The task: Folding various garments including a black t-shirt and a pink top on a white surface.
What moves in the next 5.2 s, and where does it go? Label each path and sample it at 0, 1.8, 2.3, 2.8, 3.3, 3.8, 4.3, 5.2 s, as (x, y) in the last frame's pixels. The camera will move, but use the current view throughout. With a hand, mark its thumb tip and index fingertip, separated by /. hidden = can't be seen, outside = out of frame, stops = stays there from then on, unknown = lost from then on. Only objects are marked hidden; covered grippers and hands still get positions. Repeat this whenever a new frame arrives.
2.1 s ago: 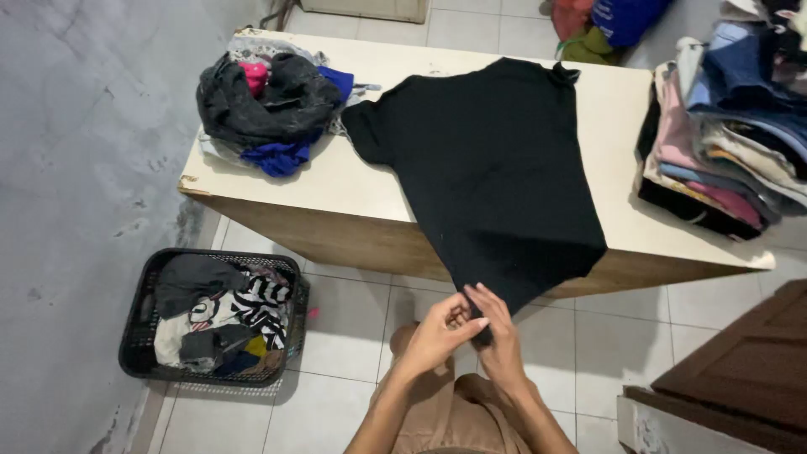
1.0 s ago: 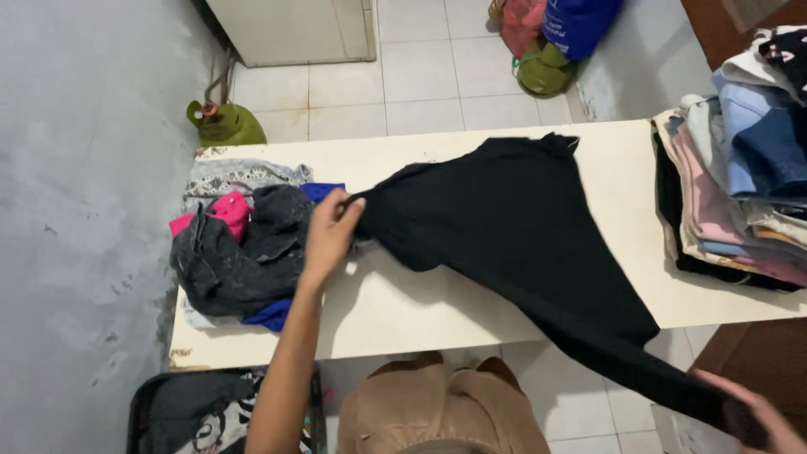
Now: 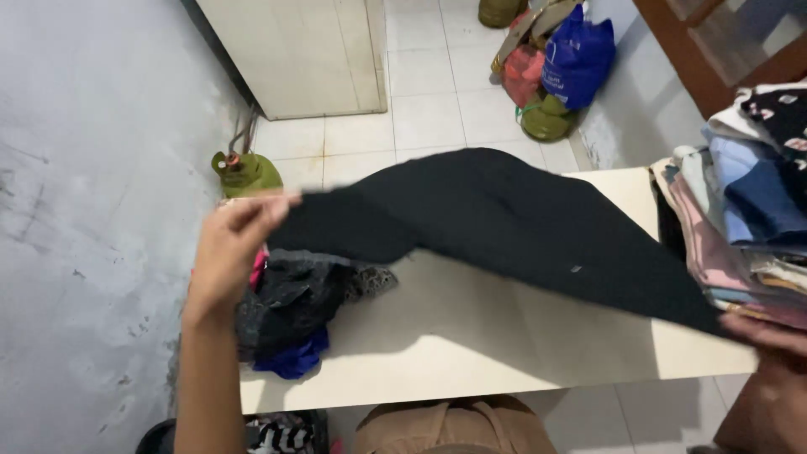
black t-shirt with red pocket: (504, 227) (522, 236) (524, 242) (549, 231) (528, 256) (524, 257) (533, 270) (523, 283)
left hand: (283, 210)/(292, 199) (321, 147)/(328, 121) (335, 129)/(337, 116) (346, 223)/(353, 214) (395, 252)/(401, 242) (447, 287)/(462, 287) (447, 292)/(452, 286) (403, 272)/(411, 272)

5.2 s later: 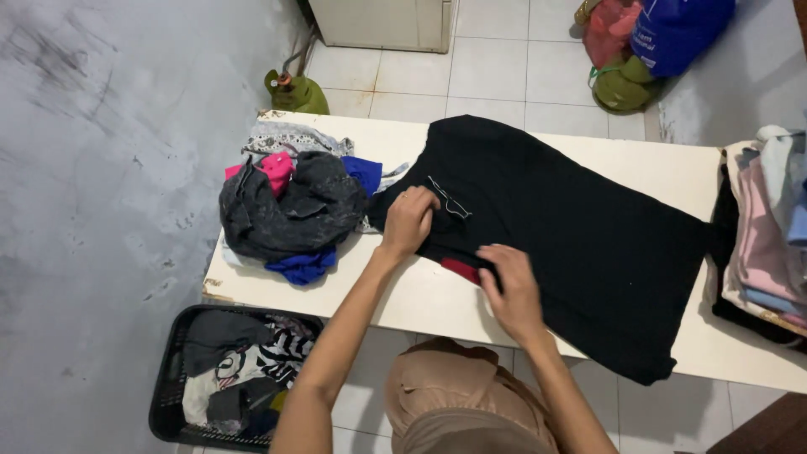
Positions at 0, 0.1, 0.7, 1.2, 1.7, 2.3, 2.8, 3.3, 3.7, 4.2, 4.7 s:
black t-shirt with red pocket: (549, 240) (549, 240) (544, 222) (531, 216) (518, 210) (519, 210) (534, 220) (533, 235) (529, 239) stops
left hand: (431, 206)/(439, 208) (425, 211)/(435, 203) (430, 170)/(433, 162) (414, 167)/(417, 160) (369, 249)/(372, 248) (407, 264)/(415, 256) (449, 294)/(462, 283) (430, 287)/(438, 286) (364, 281)/(365, 258) (413, 278)/(416, 256) (477, 364)/(471, 352)
right hand: (486, 272)/(481, 256) (462, 262)/(456, 245) (460, 208)/(467, 196) (462, 214)/(471, 217) (438, 281)/(431, 266) (594, 317)/(602, 309) (666, 351)/(677, 353) (635, 416)/(641, 407) (629, 400)/(659, 401) (647, 333)/(653, 328) (590, 199)/(595, 186)

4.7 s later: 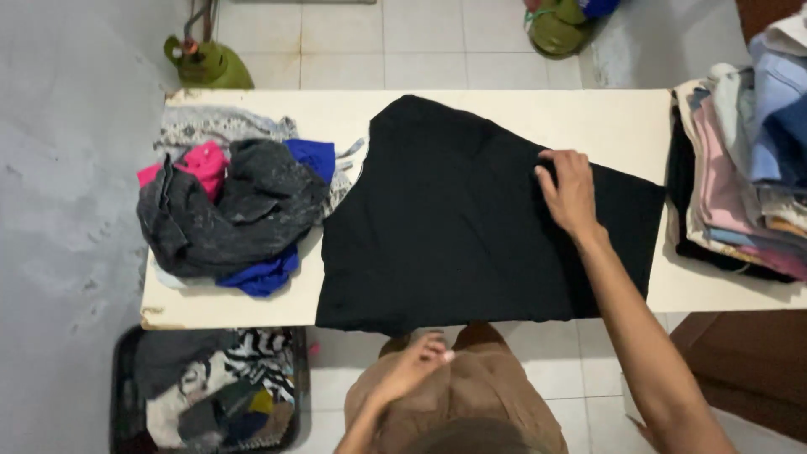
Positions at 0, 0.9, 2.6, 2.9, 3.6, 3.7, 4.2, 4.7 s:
black t-shirt with red pocket: (485, 221) (481, 215) (482, 263) (476, 226) (508, 232) (508, 232) (508, 232) (490, 217)
left hand: (447, 354)/(440, 339) (418, 308)/(421, 299) outside outside (531, 348)/(514, 336) (511, 329)/(495, 315) (387, 264)/(375, 247) (312, 274)/(296, 262)
right hand: (541, 170)/(544, 155) (531, 111)/(544, 108) (591, 58)/(559, 12) (599, 39)/(591, 30) (603, 165)/(601, 136) (597, 195)/(598, 163) (614, 281)/(613, 278) (600, 298)/(617, 301)

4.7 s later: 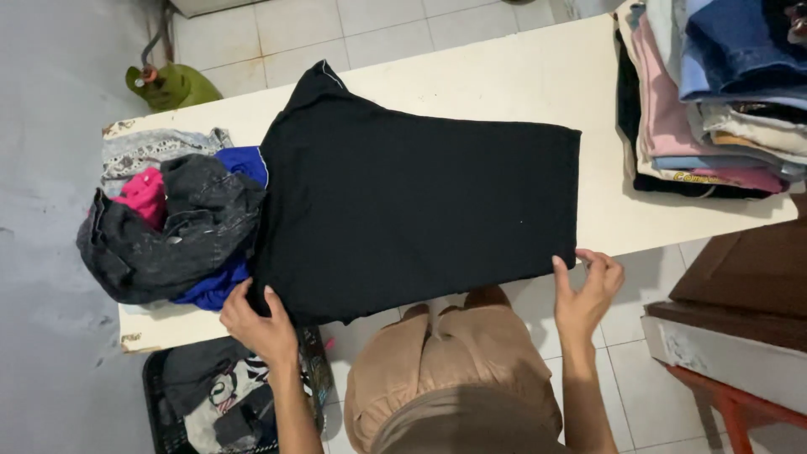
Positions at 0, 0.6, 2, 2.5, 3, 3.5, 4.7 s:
black t-shirt with red pocket: (414, 202) (397, 217) (429, 204) (429, 204) (429, 204) (440, 200) (424, 197)
left hand: (271, 288)/(252, 280) (265, 305)/(253, 288) (333, 149)/(312, 116) (369, 263)/(326, 221) (309, 299)/(275, 289) (333, 322)/(319, 316) (245, 232)/(232, 211)
right hand: (556, 258)/(573, 257) (592, 242)/(604, 239) (528, 153)/(544, 123) (527, 216)/(547, 175) (605, 258)/(637, 263) (573, 261)/(579, 265) (598, 212)/(602, 197)

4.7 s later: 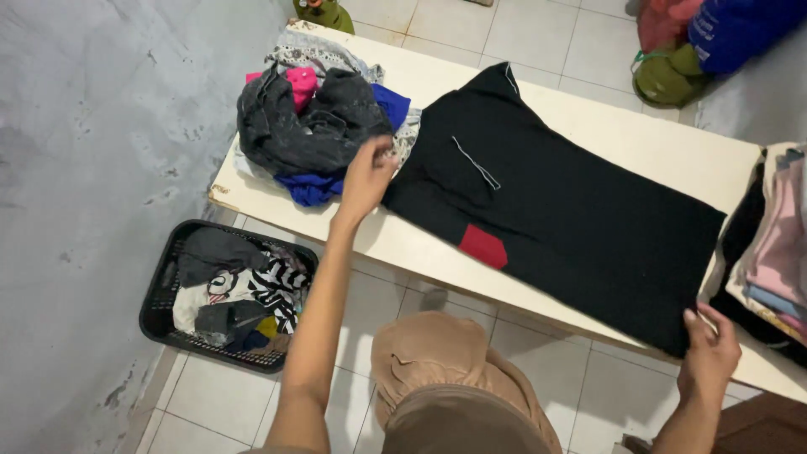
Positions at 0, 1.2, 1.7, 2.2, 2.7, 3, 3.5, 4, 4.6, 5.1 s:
black t-shirt with red pocket: (552, 221) (553, 218) (552, 231) (551, 227) (546, 225) (546, 225) (546, 225) (546, 225) (546, 225) (531, 208)
left hand: (395, 166)/(393, 145) (443, 180)/(449, 171) (441, 146)/(443, 141) (425, 173)/(429, 164) (450, 217)/(452, 181) (421, 247)/(432, 220) (392, 231)/(402, 230) (441, 182)/(449, 174) (490, 81)/(494, 76) (504, 71)/(498, 59)
right hand: (693, 321)/(703, 310) (500, 216)/(497, 202) (492, 200)/(501, 201) (488, 215)/(483, 199) (443, 243)/(457, 204) (536, 295)/(555, 262) (625, 340)/(616, 332) (644, 279)/(650, 266) (532, 112)/(530, 106) (510, 82)/(512, 78)

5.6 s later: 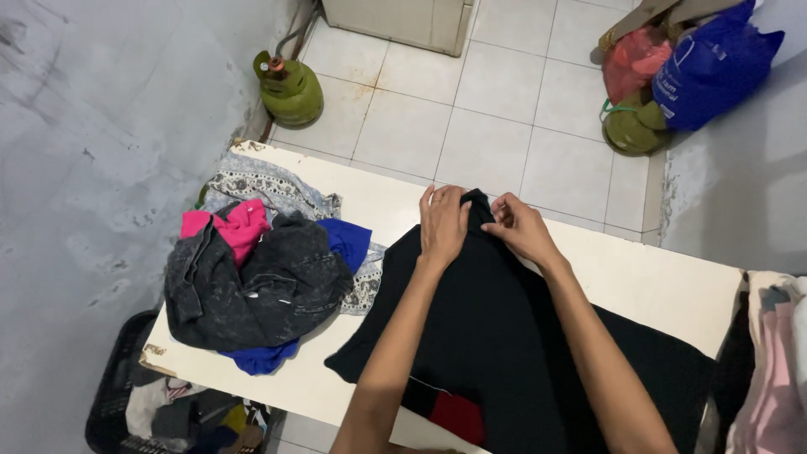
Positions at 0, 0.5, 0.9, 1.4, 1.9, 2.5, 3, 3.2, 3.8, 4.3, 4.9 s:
black t-shirt with red pocket: (517, 353) (518, 349) (524, 349) (525, 364) (526, 398) (537, 424) (531, 423) (526, 415) (519, 410) (519, 410) (512, 394)
left hand: (470, 203)/(466, 194) (467, 198)/(463, 192) (462, 199)/(461, 183) (449, 229)/(451, 195) (360, 408)/(381, 386) (379, 418)/(390, 407) (408, 337)/(413, 325) (402, 333)/(403, 321) (420, 337)/(427, 303) (558, 386)/(536, 336) outside
right hand: (486, 229)/(493, 216) (502, 238)/(504, 226) (567, 270)/(567, 250) (684, 388)/(693, 382) outside (482, 438)/(475, 419) (464, 369)/(474, 344) (463, 365)/(472, 348) (532, 406)/(563, 379) outside outside

